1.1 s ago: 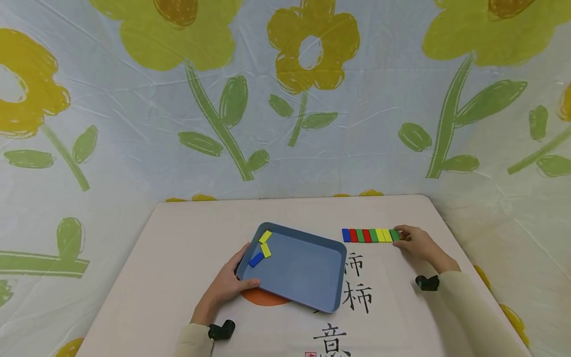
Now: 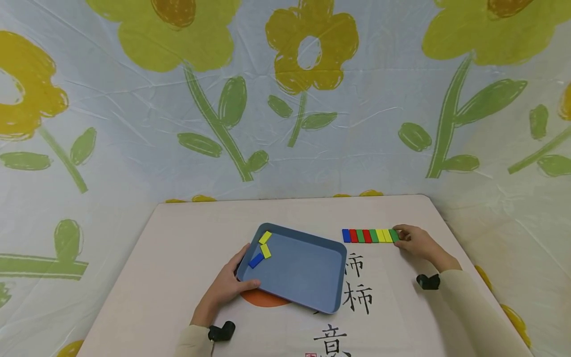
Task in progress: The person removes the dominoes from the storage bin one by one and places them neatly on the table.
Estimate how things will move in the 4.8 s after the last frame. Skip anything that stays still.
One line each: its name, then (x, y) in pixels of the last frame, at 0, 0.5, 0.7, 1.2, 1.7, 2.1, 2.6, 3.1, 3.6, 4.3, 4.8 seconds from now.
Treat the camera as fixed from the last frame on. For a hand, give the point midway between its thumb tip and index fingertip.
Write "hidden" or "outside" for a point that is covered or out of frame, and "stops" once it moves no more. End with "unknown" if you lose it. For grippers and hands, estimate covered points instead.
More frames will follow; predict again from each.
yellow domino: (266, 251) (266, 251) (266, 251) (266, 251) (266, 251) (266, 251) (266, 251) (266, 251) (266, 250) (268, 248) (284, 241)
right hand: (397, 239) (396, 238) (397, 239) (396, 238) (399, 228) (362, 221) (306, 236) (273, 253) (264, 253) (267, 252) (282, 245)

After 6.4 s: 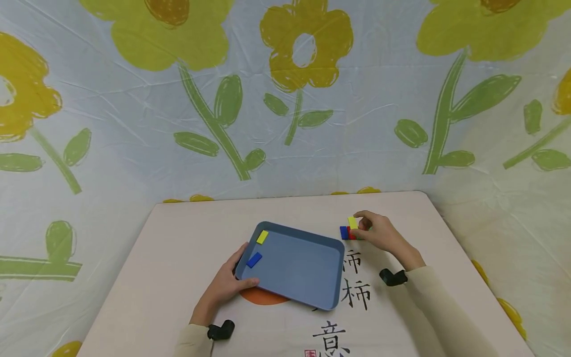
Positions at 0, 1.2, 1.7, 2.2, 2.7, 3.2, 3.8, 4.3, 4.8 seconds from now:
yellow domino: (352, 223) (398, 229) stops
right hand: (354, 226) (400, 233) (404, 235) (403, 234) (406, 232) (374, 211) (315, 222) (280, 241) (270, 244)

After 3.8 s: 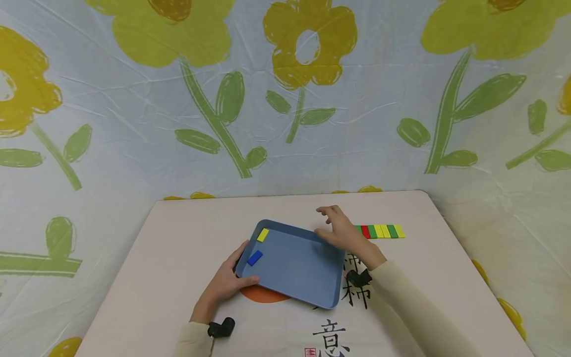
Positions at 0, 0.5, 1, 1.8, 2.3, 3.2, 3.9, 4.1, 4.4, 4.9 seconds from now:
yellow domino: (262, 235) (262, 235) (262, 235) (264, 238) (265, 239) (284, 229) (339, 224) (355, 228) (380, 228) (405, 230)
right hand: (316, 221) (281, 240) (270, 242) (263, 241) (264, 240) (283, 231) (339, 227) (356, 230) (380, 231) (407, 234)

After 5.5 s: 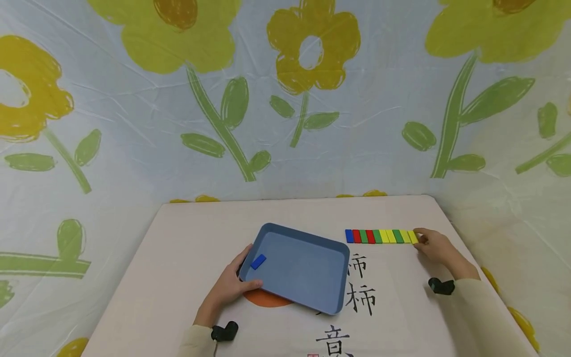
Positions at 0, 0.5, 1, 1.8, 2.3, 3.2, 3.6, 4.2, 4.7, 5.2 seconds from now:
right hand: (418, 240) (418, 239) (418, 239) (401, 229) (331, 232) (268, 266) (265, 266) (258, 264) (258, 262) (262, 260)

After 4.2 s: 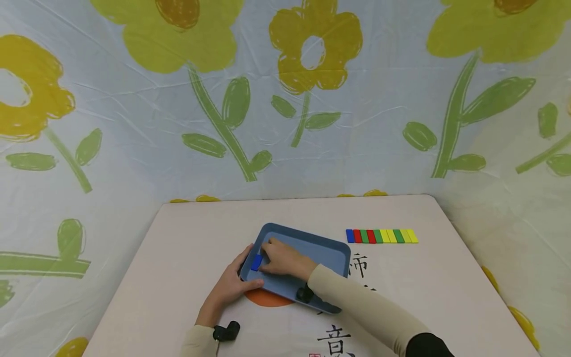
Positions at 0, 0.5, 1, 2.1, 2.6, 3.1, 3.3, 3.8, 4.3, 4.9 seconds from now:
blue domino: (257, 263) (259, 260) (265, 257) (284, 236) (312, 221) (344, 216) (354, 217) (379, 223) (401, 231) (421, 232)
right hand: (260, 263) (259, 262) (263, 259) (283, 238) (312, 223) (345, 218) (356, 219) (381, 225) (404, 233) (424, 236)

